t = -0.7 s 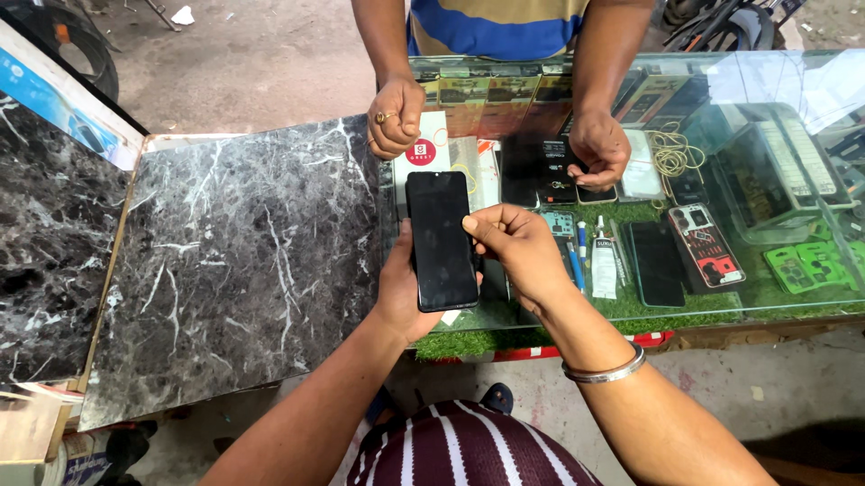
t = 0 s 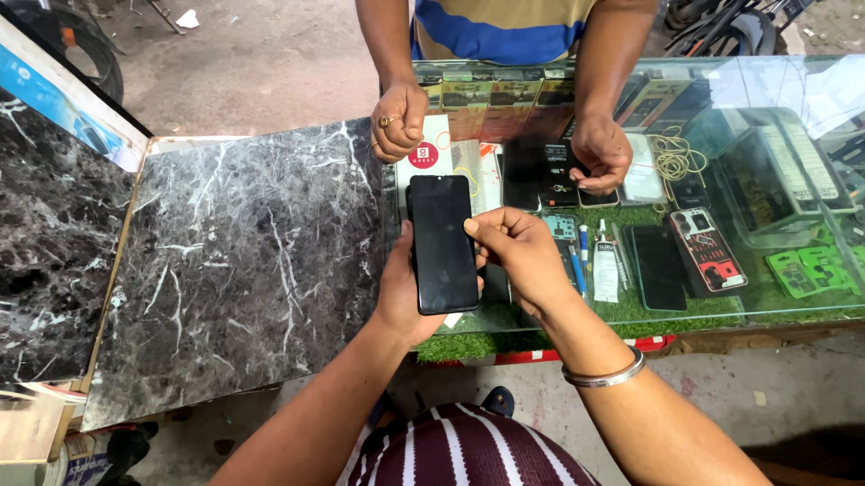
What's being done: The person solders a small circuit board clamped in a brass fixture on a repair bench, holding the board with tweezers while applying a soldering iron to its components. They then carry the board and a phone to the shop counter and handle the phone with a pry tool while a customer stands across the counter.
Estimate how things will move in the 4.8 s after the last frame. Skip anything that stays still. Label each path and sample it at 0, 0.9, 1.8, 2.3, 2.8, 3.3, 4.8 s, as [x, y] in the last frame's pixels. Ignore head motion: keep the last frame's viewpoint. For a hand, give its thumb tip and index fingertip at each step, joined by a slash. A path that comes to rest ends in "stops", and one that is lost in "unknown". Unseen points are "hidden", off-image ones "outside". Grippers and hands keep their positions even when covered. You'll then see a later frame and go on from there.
black smartphone: [442, 243] [451, 247] [458, 245] [454, 243] [474, 235] [464, 257] [477, 271]
left hand: [400, 219]/[464, 225] [432, 246]/[465, 225] [438, 243]/[463, 216] [430, 244]/[467, 220] [437, 246]/[453, 242] [437, 293]/[417, 288] [447, 300]/[460, 217]
right hand: [472, 225]/[472, 229] [446, 298]/[476, 209] [453, 291]/[474, 217] [452, 285]/[472, 212] [489, 289]/[478, 199] [493, 298]/[461, 221] [525, 322]/[552, 234]

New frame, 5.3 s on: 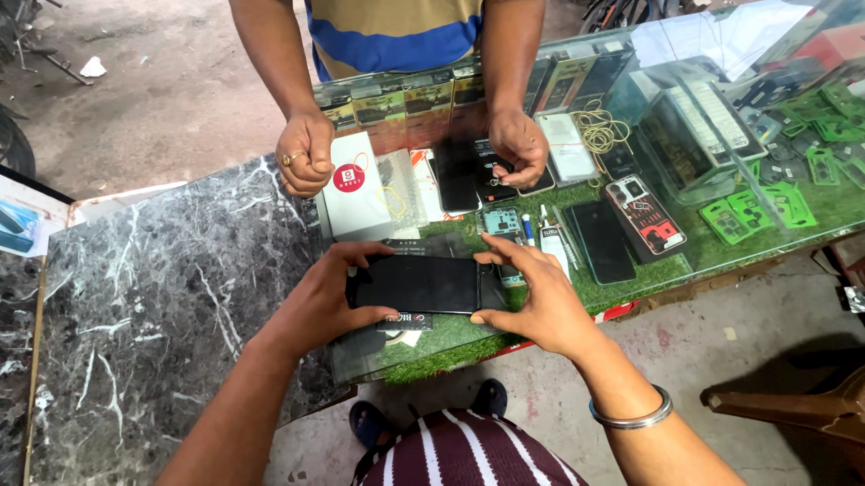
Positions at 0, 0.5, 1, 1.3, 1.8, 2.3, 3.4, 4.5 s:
thin metal pry tool: [568, 239] [568, 239] [568, 239] [568, 239] [590, 247] [595, 311] [539, 268] [544, 261]
left hand: [393, 319]/[375, 254] [396, 315]/[357, 269] [394, 316]/[356, 272] [391, 313]/[354, 270] [394, 313]/[355, 272] stops
right hand: [480, 323]/[487, 232] [505, 296]/[503, 254] [576, 305]/[576, 312] [574, 251]/[574, 247] [583, 268]/[591, 244] [535, 315]/[543, 307] [498, 268]/[503, 261] [496, 266]/[503, 263]

